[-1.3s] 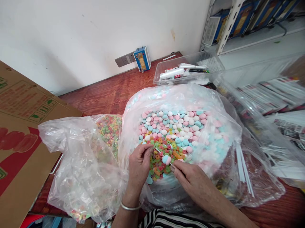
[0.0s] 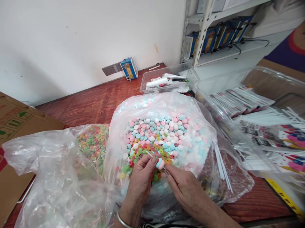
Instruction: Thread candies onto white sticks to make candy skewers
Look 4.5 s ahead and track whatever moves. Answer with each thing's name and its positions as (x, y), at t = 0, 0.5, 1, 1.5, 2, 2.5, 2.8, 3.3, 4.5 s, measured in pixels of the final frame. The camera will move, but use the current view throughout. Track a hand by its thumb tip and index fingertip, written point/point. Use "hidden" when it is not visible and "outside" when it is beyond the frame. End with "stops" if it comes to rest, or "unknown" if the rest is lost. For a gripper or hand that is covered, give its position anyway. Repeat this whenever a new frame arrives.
white stick threaded with pastel candies: (160, 163) (182, 153) (188, 150) (185, 150) (184, 150) (183, 151) (182, 151) (179, 159) (175, 159)
light blue round candy: hidden hidden hidden hidden hidden (171, 152) (170, 151) (162, 139) (166, 145)
left hand: (156, 157)/(160, 156) (161, 141)/(165, 142) (168, 145)/(171, 150) (170, 147)/(171, 149) (166, 147)/(168, 148) (168, 151)/(171, 151) (167, 154)/(170, 151) (164, 140)/(161, 136) (168, 147)/(167, 143)
right hand: (167, 173)/(162, 176) (191, 158)/(189, 165) (193, 158)/(193, 165) (191, 159)/(188, 164) (190, 160)/(187, 165) (189, 161)/(186, 165) (187, 161)/(185, 167) (186, 169)/(183, 176) (178, 166)/(181, 178)

